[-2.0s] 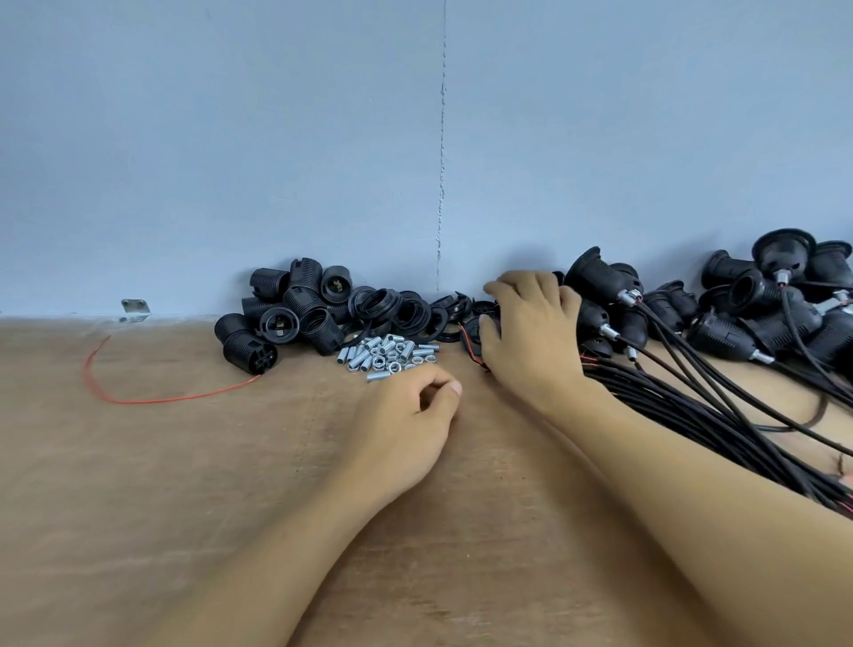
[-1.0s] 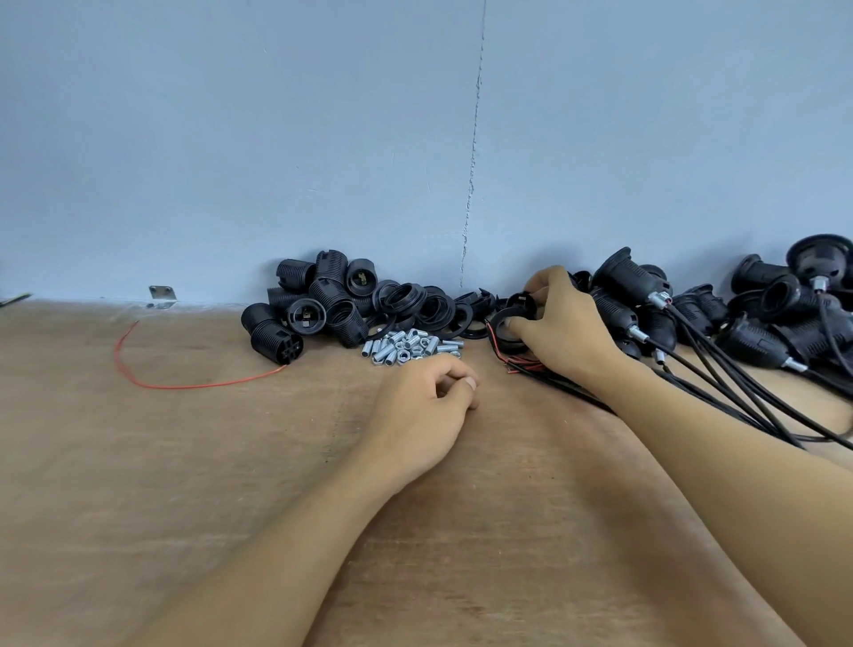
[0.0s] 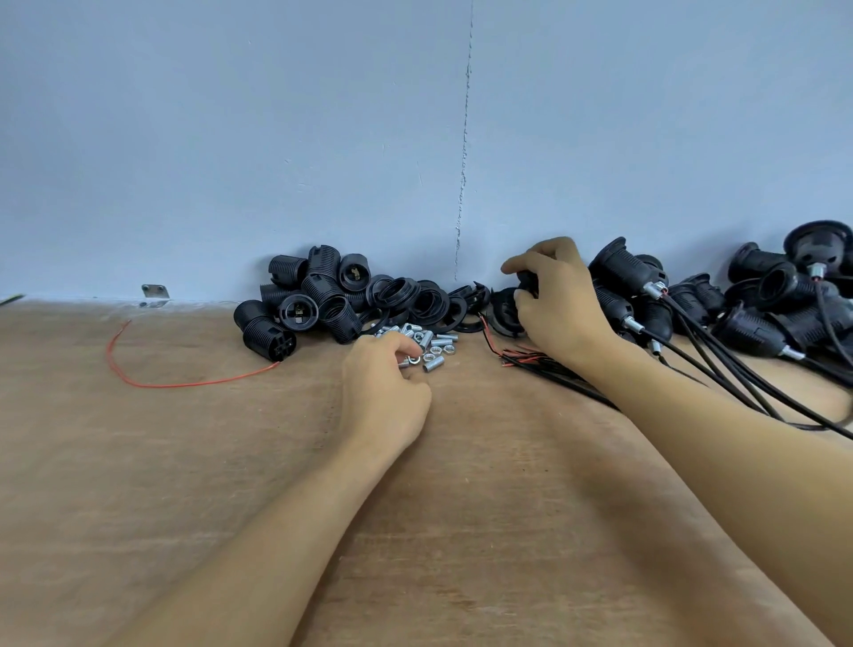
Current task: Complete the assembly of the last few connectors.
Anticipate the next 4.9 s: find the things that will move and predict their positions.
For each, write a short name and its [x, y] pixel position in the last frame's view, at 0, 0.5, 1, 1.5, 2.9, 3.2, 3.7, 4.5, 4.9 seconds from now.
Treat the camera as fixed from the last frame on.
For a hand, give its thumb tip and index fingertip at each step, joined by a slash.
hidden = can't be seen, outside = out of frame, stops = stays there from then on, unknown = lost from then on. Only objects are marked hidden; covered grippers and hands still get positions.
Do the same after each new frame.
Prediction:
black plastic socket cap: [528, 282] [469, 377] hidden hidden [476, 382] [474, 387] hidden hidden hidden
silver threaded tube: hidden [396, 362] hidden hidden [455, 361] [456, 365] [457, 371] [451, 371] [447, 375]
small silver nut: hidden hidden [435, 351] [428, 357] hidden [464, 363] [463, 369] [456, 373] [455, 380]
left hand: [406, 369]/[421, 348] [385, 362]/[393, 339] [389, 361]/[396, 358] [364, 345]/[372, 344] [446, 362]/[452, 359] [444, 356]/[453, 362] [447, 359]/[457, 364] [446, 352]/[452, 355] [435, 354]/[440, 356]
right hand: [535, 292]/[508, 269] [455, 398]/[449, 380] [412, 351]/[410, 328] [409, 356]/[405, 351] [478, 349]/[471, 347] [470, 364]/[460, 358] [470, 371]/[457, 371] [464, 381]/[456, 371] [461, 391]/[459, 381]

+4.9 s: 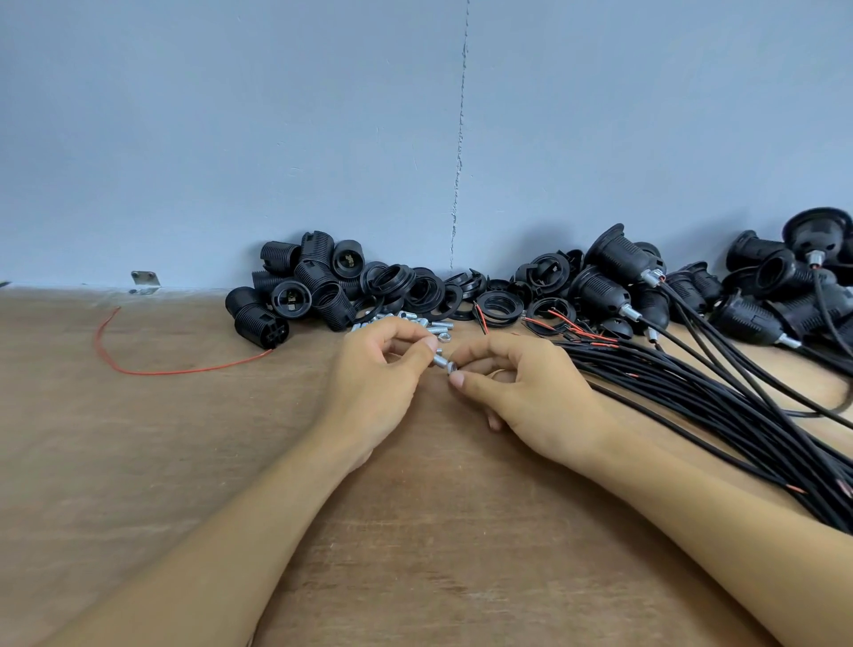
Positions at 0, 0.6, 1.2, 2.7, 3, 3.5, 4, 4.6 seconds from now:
silver threaded tube: [441, 362] [439, 369] [450, 354] [460, 356] [467, 352] [465, 350] [468, 353] [471, 356]
left hand: [430, 341]/[434, 342] [428, 361]/[431, 354] [437, 359]/[435, 346] [448, 340]/[455, 354] [460, 361]/[464, 354] [458, 349]/[463, 358] [462, 354]/[467, 355] [467, 364]/[466, 353]
right hand: [455, 378]/[453, 368] [443, 400]/[448, 380] [476, 364]/[468, 359] [474, 364]/[469, 344] [477, 358]/[473, 341] [478, 354]/[471, 337] [474, 349]/[472, 353] [485, 323]/[481, 367]

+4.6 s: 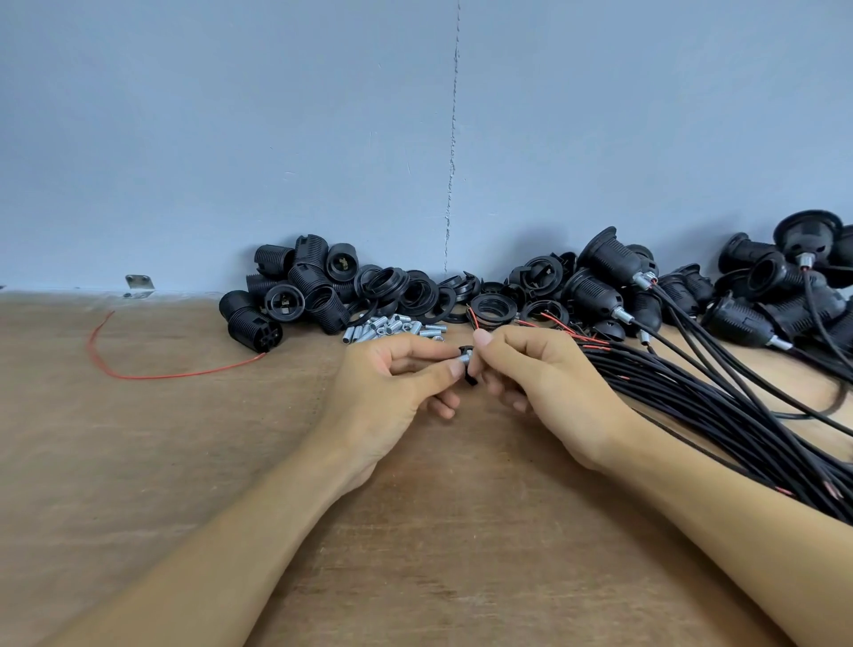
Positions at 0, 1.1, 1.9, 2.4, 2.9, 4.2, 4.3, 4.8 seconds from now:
black plastic socket cap: [471, 364] [467, 362] [463, 369] [466, 358] [470, 357] [469, 349] [473, 357] [496, 353]
silver threaded tube: [462, 359] [453, 350] [442, 360] [447, 357] [454, 357] [452, 352] [456, 354] [476, 357]
small silver nut: hidden [455, 350] [446, 361] [450, 357] [456, 357] [454, 351] [458, 354] [479, 357]
left hand: [459, 367]/[458, 356] [446, 358]/[444, 351] [431, 342]/[438, 346] [434, 356]/[439, 350] [441, 361]/[447, 353] [441, 357]/[447, 349] [444, 358]/[451, 352] [461, 360]/[466, 353]
right hand: [476, 327]/[473, 370] [498, 299]/[474, 362] [459, 374]/[463, 349] [468, 371]/[463, 334] [472, 333]/[461, 347] [486, 313]/[455, 335] [479, 324]/[452, 336] [490, 305]/[490, 379]

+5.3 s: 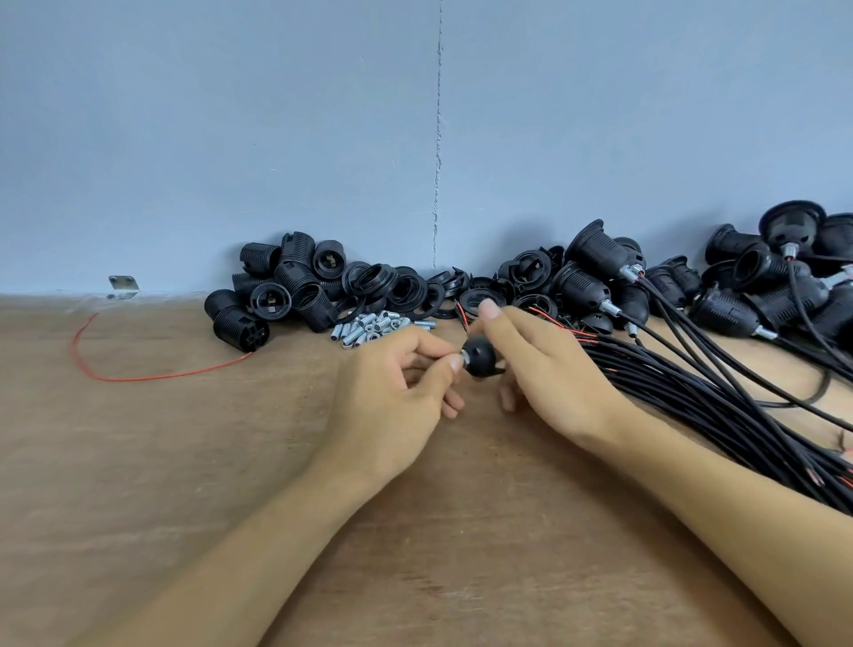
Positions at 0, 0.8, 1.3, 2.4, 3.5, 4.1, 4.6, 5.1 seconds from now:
black plastic socket cap: [480, 356] [490, 369] [481, 372] [451, 352] [451, 370] [425, 348] [446, 352] [433, 348]
silver threaded tube: [464, 358] [474, 370] [465, 367] [438, 365] hidden hidden [427, 372] [413, 361]
small silver nut: [467, 358] [477, 370] [467, 367] [441, 363] hidden hidden hidden hidden
black two-core cable: hidden hidden hidden [638, 399] [551, 297] [594, 227] [600, 211] [596, 243]
left hand: [447, 362]/[457, 366] [461, 370]/[470, 377] [450, 365]/[457, 370] [433, 373]/[427, 365] [462, 404]/[461, 357] [436, 371]/[439, 331] [442, 373]/[460, 331] [439, 355]/[425, 330]
right hand: [477, 309]/[476, 361] [481, 313]/[511, 376] [469, 322]/[494, 379] [520, 353]/[538, 360] [568, 268]/[559, 273] [508, 295]/[502, 308] [491, 309]/[491, 318] [479, 311]/[491, 332]

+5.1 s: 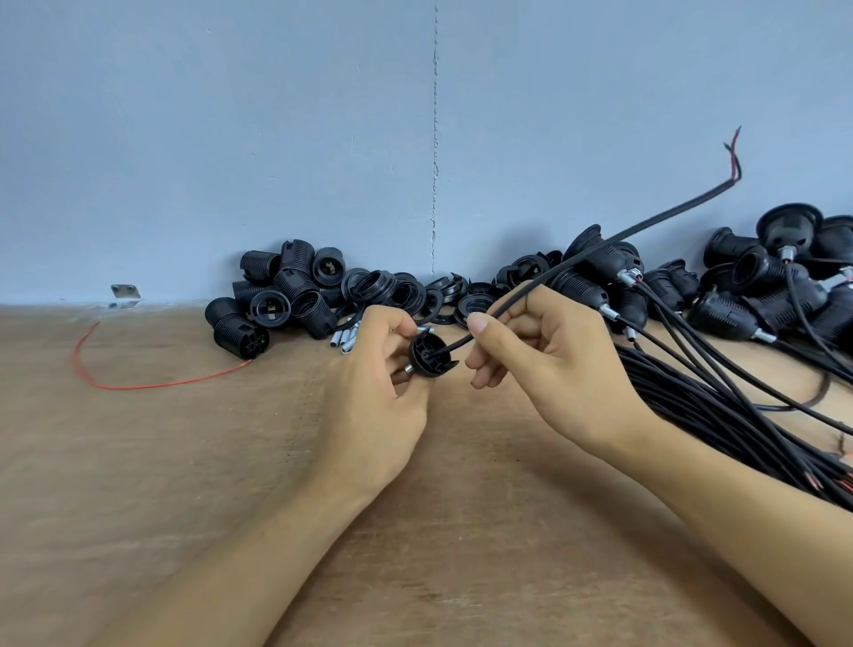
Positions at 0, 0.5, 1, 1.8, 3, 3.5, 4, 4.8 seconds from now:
black plastic socket cap: [431, 355] [456, 354] [456, 354] [431, 339] [427, 348] [439, 372] [444, 375] [447, 379]
silver threaded tube: [411, 368] [435, 375] hidden hidden [450, 354] [461, 375] [464, 380] [468, 387]
small silver nut: hidden hidden hidden hidden [446, 354] [457, 374] [460, 379] [464, 386]
black two-core cable: [590, 249] [577, 236] [439, 258] [371, 326] [482, 351] [564, 357] [562, 366] [559, 368]
left hand: [437, 362]/[422, 337] [465, 366]/[457, 319] [482, 370]/[476, 326] [458, 349]/[422, 323] [449, 365]/[426, 338] [430, 399]/[431, 334] [376, 366]/[385, 328] [330, 340]/[327, 310]
right hand: [475, 318]/[488, 338] [457, 332]/[471, 346] [474, 320]/[458, 324] [471, 368]/[462, 380] [495, 343]/[507, 361] [441, 396]/[423, 341] [443, 374]/[432, 358] [434, 394]/[436, 369]

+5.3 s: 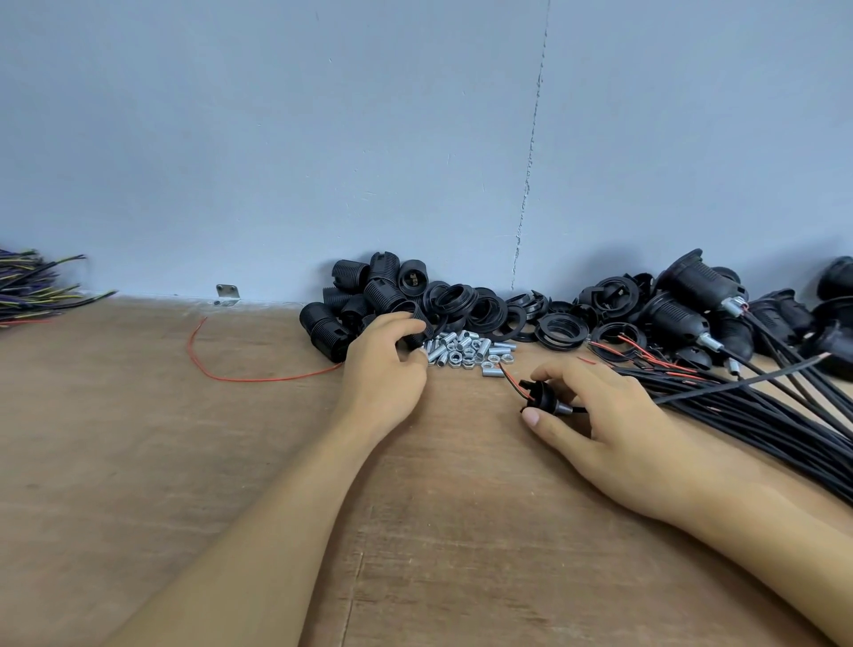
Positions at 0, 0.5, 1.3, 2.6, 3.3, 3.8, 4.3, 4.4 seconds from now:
black plastic socket cap: [541, 399] [545, 394] [604, 389] [624, 403] [624, 405] [623, 406] [613, 412] [612, 413]
black two-core cable: [670, 398] [680, 392] [748, 391] [736, 391] [726, 387] [722, 385] [716, 390] [715, 390]
black threaded socket body: [405, 324] [428, 323] [542, 395] [527, 397] [530, 400] [532, 400] [528, 405] [530, 407]
left hand: [418, 348]/[428, 321] [448, 349]/[454, 330] [549, 417]/[502, 405] [536, 415]/[543, 375] [556, 418]/[545, 377] [570, 421]/[544, 374] stops
right hand: [531, 415]/[527, 386] [536, 410]/[525, 371] [568, 389]/[579, 394] [553, 406]/[571, 420] [559, 407]/[570, 417] [559, 403]/[567, 413] [555, 409]/[561, 424] [554, 407]/[566, 423]

